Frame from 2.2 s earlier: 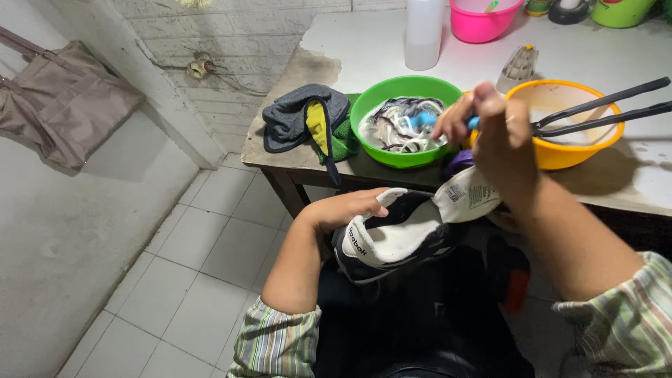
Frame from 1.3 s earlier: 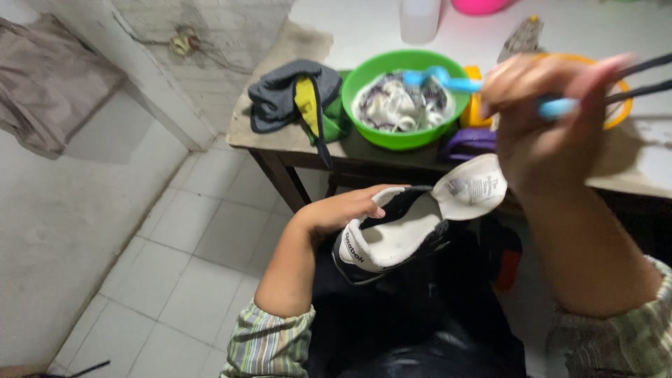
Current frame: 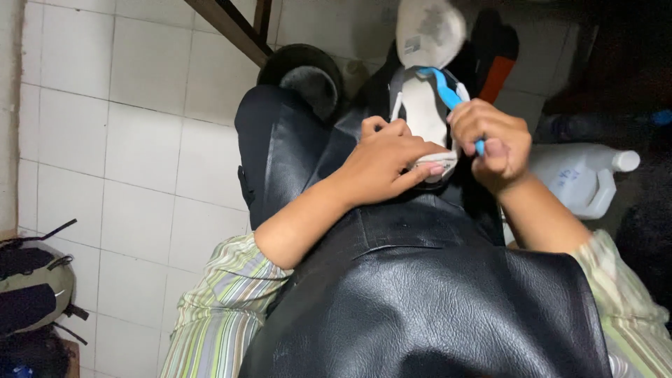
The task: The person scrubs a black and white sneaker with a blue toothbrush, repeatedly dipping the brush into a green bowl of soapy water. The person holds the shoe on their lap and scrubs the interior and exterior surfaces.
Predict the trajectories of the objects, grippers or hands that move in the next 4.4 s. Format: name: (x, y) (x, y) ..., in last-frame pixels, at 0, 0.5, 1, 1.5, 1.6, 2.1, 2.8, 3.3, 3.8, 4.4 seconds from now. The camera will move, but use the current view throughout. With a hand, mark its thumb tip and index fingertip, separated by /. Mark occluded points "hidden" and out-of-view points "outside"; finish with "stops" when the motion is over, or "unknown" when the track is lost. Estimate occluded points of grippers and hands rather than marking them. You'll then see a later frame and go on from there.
black and white sneaker: (425, 113) (431, 110) (423, 107) (423, 106) (422, 104) (421, 105) (419, 107) (371, 62) outside (315, 7)
blue toothbrush: (454, 103) (460, 105) (449, 105) (454, 107) (456, 136) (453, 123) (447, 123) outside hidden hidden
left hand: (439, 169)/(447, 155) (442, 172)/(449, 157) (436, 170)/(445, 154) (439, 170)/(445, 153) (436, 171)/(441, 158) (437, 170)/(440, 155) (435, 168)/(437, 151) (325, 103)/(335, 72) outside outside
right hand: (494, 144)/(465, 158) (499, 139)/(469, 153) (473, 141)/(469, 163) (477, 122)/(472, 155) (466, 154)/(470, 188) (472, 123)/(469, 169) (469, 120)/(461, 164) outside unknown

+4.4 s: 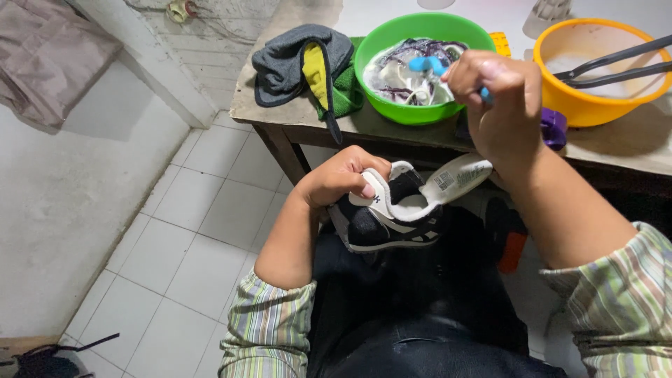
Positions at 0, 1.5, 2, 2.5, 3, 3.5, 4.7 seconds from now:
black and white sneaker: (397, 210) (452, 269) (451, 268) (453, 271) (453, 273) (454, 271) (467, 261)
blue toothbrush: (449, 76) (463, 264) (465, 267) (466, 268) (468, 277) (469, 267) (496, 294)
left hand: (377, 194)/(373, 199) (465, 330)/(466, 315) (464, 330)/(467, 317) (466, 330)/(469, 318) (465, 328)/(469, 318) (467, 329)/(469, 318) (491, 325)/(489, 310)
right hand: (465, 73)/(474, 84) (492, 281)/(471, 297) (504, 312)/(481, 301) (497, 301)/(481, 298) (504, 309)/(487, 310) (496, 303)/(485, 297) (523, 336)/(520, 353)

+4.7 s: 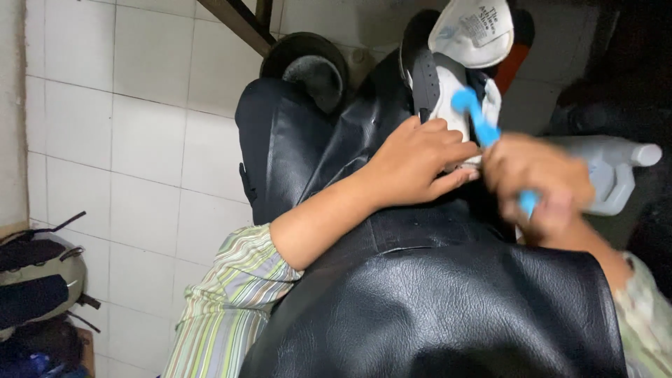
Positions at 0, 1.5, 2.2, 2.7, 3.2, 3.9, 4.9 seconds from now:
black and white sneaker: (454, 92) (452, 95) (446, 95) (446, 92) (443, 96) (442, 108) (441, 108)
blue toothbrush: (490, 140) (498, 131) (495, 129) (494, 120) (493, 121) (475, 109) (471, 108)
left hand: (474, 176)/(473, 156) (471, 174)/(460, 161) (467, 172)/(458, 159) (467, 169)/(457, 160) (461, 173)/(464, 155) (458, 186)/(459, 173) (454, 181)/(457, 169)
right hand: (520, 195)/(505, 209) (528, 153)/(519, 189) (513, 138)/(514, 176) (511, 135)/(521, 170) (567, 180)/(515, 165) (505, 115)/(497, 154) (496, 122)/(485, 154)

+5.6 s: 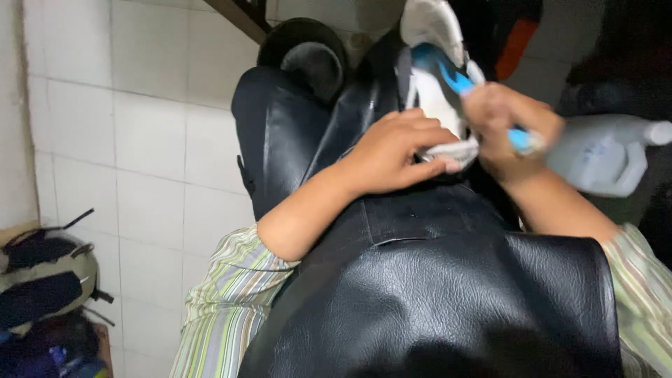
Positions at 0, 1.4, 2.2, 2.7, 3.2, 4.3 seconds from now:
black and white sneaker: (438, 92) (430, 94) (446, 115) (441, 102) (373, 65) outside
blue toothbrush: (467, 90) (457, 98) (480, 110) (487, 129) outside hidden
left hand: (449, 163)/(455, 149) (444, 156)/(447, 152) (418, 59)/(408, 21) (412, 115)/(405, 43) (334, 16)/outside outside
right hand: (496, 111)/(483, 133) (463, 116)/(470, 151) (510, 144)/(506, 172) (530, 184)/(520, 189) outside unknown

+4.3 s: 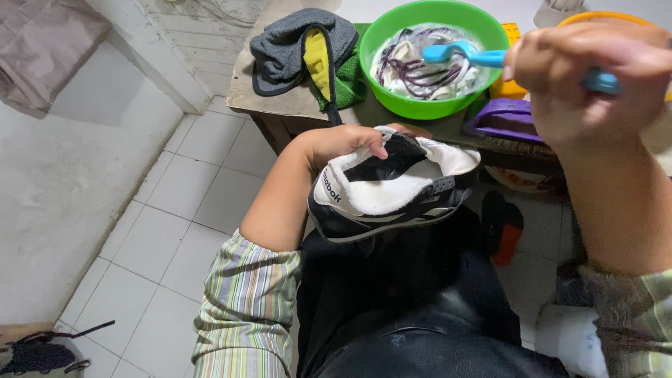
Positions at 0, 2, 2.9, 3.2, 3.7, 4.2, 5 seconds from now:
black and white sneaker: (393, 187) (425, 264) (458, 287) (458, 290) (455, 284) stops
blue toothbrush: (508, 60) hidden (481, 285) (483, 306) (484, 293) stops
left hand: (385, 152)/(415, 141) (410, 241)/(432, 201) (434, 285)/(438, 241) (437, 287)/(437, 243) (435, 278)/(434, 240) stops

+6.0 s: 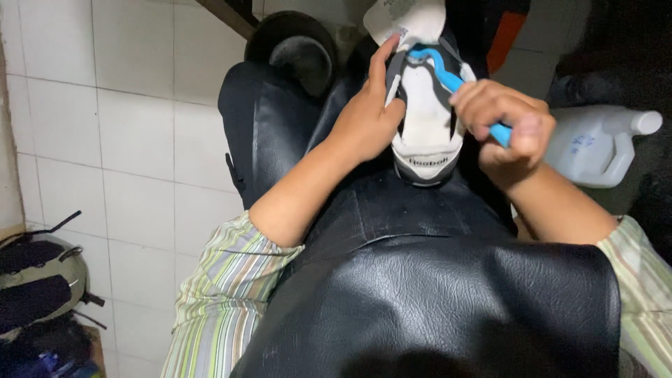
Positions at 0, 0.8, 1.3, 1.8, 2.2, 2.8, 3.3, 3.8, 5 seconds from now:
black and white sneaker: (425, 101) (426, 102) (433, 100) (441, 101) (446, 101) (442, 105) (441, 102) (440, 99) (459, 99)
blue toothbrush: (455, 86) (451, 87) (470, 90) (481, 104) (490, 144) (485, 138) (476, 147) (481, 130) (504, 92)
left hand: (396, 106)/(395, 40) (399, 103)/(395, 39) (409, 103)/(403, 34) (415, 103)/(411, 31) (418, 104)/(415, 31) (412, 105)/(412, 36) (411, 102)/(410, 34) (409, 101)/(408, 31) (435, 99)/(433, 29)
right hand: (505, 146)/(481, 159) (509, 153)/(476, 155) (503, 162)/(497, 181) (524, 182)/(506, 190) (507, 198)/(504, 194) (534, 202)/(499, 196) (521, 199)/(500, 203) (552, 177)/(502, 172) (545, 190)/(517, 165)

